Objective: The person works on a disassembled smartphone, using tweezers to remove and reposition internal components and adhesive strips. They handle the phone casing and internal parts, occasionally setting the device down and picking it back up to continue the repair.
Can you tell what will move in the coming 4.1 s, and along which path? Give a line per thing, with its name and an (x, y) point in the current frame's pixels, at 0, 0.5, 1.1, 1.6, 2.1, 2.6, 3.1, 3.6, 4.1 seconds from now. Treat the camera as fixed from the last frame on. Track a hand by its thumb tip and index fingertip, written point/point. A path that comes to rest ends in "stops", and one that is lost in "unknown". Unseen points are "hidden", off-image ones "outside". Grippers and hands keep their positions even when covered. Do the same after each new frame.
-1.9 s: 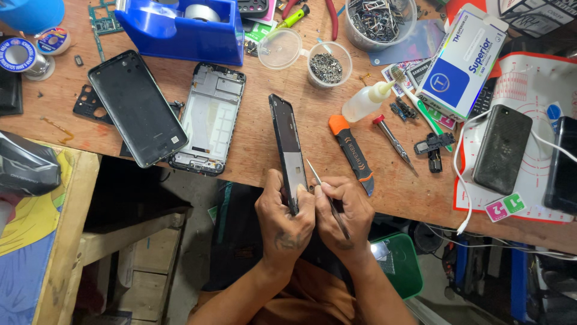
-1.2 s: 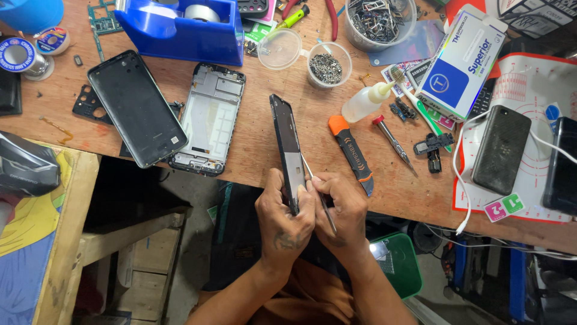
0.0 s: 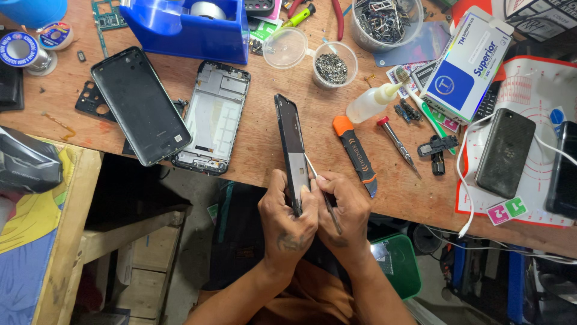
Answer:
left hand: (308, 187)/(298, 195) (318, 186)/(299, 195) (288, 139)/(280, 86) (290, 138)/(284, 91) stops
right hand: (314, 184)/(322, 183) (312, 189)/(316, 184) (314, 189)/(321, 186) (315, 182)/(321, 183) (319, 180)/(325, 179) (318, 183)/(325, 185) (316, 182)/(322, 182) (313, 175)/(318, 169) (316, 181)/(319, 174)

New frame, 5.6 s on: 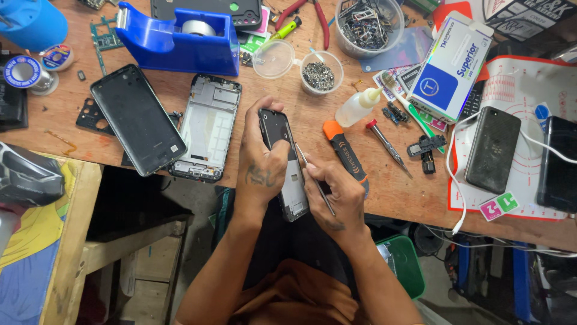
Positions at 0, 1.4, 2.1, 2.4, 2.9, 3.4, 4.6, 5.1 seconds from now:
black and silver phone midframe: (288, 164) (295, 167) (289, 167) (289, 167) (290, 170) (305, 179) (294, 189) (298, 188)
metal tweezers: (315, 180) (353, 175) (413, 216) (376, 211) (339, 179) (351, 174) (341, 184) (330, 187)
left hand: (276, 143)/(271, 100) (295, 146)/(296, 117) (290, 200)/(278, 203) (319, 259)/(302, 262) (300, 211)/(296, 217) (308, 225)/(297, 233) (283, 179)/(292, 144) (303, 182)/(294, 142)
right hand: (305, 171)/(311, 169) (344, 169)/(346, 165) (407, 212)/(404, 208) (358, 199)/(349, 186) (316, 175)/(319, 165) (321, 166)/(333, 165) (314, 178)/(325, 175) (304, 183)/(320, 179)

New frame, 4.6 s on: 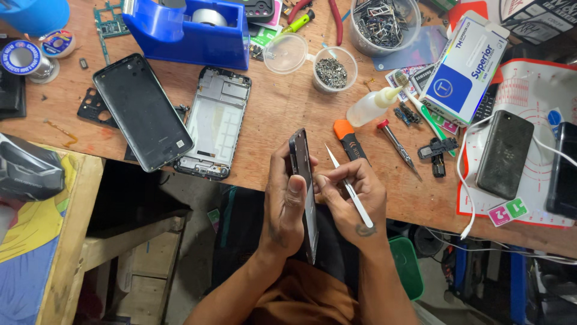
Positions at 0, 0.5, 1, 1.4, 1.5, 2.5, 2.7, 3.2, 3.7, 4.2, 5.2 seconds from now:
black and silver phone midframe: (306, 192) (310, 191) (300, 194) (303, 194) (305, 193) (306, 195) (304, 194) (304, 192) (308, 193) (299, 183) (295, 179)
metal tweezers: (349, 186) (337, 188) (348, 187) (340, 190) (338, 189) (343, 187) (348, 187) (337, 185) (343, 181) (339, 199) (325, 205)
left hand: (293, 181)/(301, 143) (314, 184)/(303, 141) (285, 178)/(302, 160) (300, 181)/(304, 152) (304, 180)/(301, 146) (305, 179)/(306, 150) (299, 175)/(307, 156) (300, 170)/(306, 155) (306, 169)/(305, 147) (301, 165)/(277, 115) (285, 158)/(274, 115)
right hand: (321, 179)/(332, 176) (311, 184)/(328, 179) (317, 182)/(332, 177) (312, 183)/(327, 180) (309, 182)/(327, 180) (316, 182)/(335, 179) (320, 179)/(336, 179) (308, 176)/(326, 176) (313, 176)/(332, 171) (329, 194)/(328, 178) (316, 198)/(325, 200)

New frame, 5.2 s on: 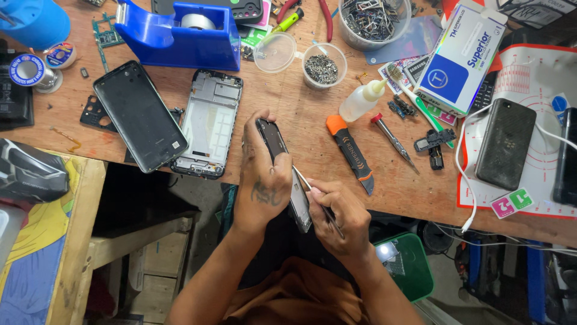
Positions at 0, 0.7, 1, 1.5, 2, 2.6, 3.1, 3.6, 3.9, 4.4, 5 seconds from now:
metal tweezers: (318, 200) (315, 196) (317, 199) (318, 197) (323, 204) (322, 205) (320, 202) (321, 204) (319, 205) (313, 184) (307, 168)
left hand: (277, 155)/(264, 113) (275, 158)/(264, 116) (273, 155)/(266, 121) (275, 156)/(267, 116) (274, 157)/(268, 127) (274, 158)/(268, 144) (275, 156)/(262, 114) (275, 155)/(264, 119) (276, 156)/(264, 120) (279, 155)/(275, 151) (270, 160)/(263, 123)
right hand: (309, 194)/(318, 196) (307, 193)/(314, 194) (310, 197)/(317, 198) (310, 192)/(318, 194) (314, 196)/(323, 202) (315, 194)/(325, 202) (312, 191)/(320, 196) (314, 192)/(322, 199) (309, 193)/(319, 199) (304, 179)/(312, 180) (299, 162)/(304, 158)

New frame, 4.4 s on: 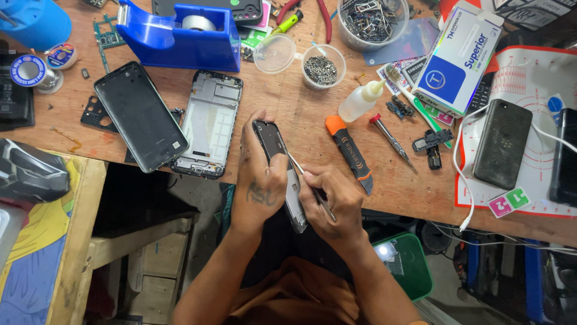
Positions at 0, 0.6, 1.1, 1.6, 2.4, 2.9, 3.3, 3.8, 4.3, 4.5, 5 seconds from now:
black and silver phone midframe: (282, 176) (281, 179) (280, 180) (279, 178) (281, 183) (285, 196) stops
metal tweezers: (312, 185) (306, 169) (308, 184) (311, 184) (302, 165) (314, 189) (311, 189) (307, 186) (306, 178) (308, 176) (316, 174)
left hand: (278, 156)/(275, 152) (269, 161)/(262, 124) (275, 161)/(264, 125) (272, 161)/(267, 151) (273, 160)/(263, 122) (277, 177)/(266, 134) stops
right hand: (303, 180)/(311, 181) (298, 163)/(303, 159) (298, 176)/(305, 175) (300, 176)/(308, 175) (293, 158)/(299, 153) (303, 179)/(310, 179) (301, 176)/(310, 178) (298, 177)/(306, 180) (296, 170)/(302, 168) (298, 166)/(302, 164) (306, 170)/(310, 169)

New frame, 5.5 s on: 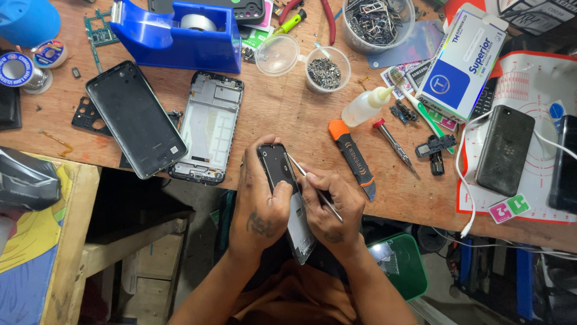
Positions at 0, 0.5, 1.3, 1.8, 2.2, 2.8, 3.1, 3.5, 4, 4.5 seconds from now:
black and silver phone midframe: (288, 202) (288, 202) (279, 235) (281, 245) (286, 251) (296, 262) (299, 263) (299, 262) (298, 258) (297, 257)
metal tweezers: (315, 187) (310, 186) (337, 207) (357, 200) (369, 211) (336, 203) (333, 206) (335, 203) stops
left hand: (280, 182)/(270, 139) (280, 182)/(270, 140) (263, 215)/(274, 159) (267, 224)/(285, 171) (275, 231)/(289, 174) (295, 248)/(297, 179) (297, 246)/(301, 179) (295, 244)/(300, 179) (295, 242)/(300, 188) (293, 241)/(298, 186)
right hand: (304, 178)/(310, 176) (301, 173)/(308, 175) (328, 205)/(336, 202) (356, 199)/(356, 195) (349, 199)/(346, 186) (313, 200)/(315, 192) (317, 203)/(318, 196) (318, 198)/(320, 195) stops

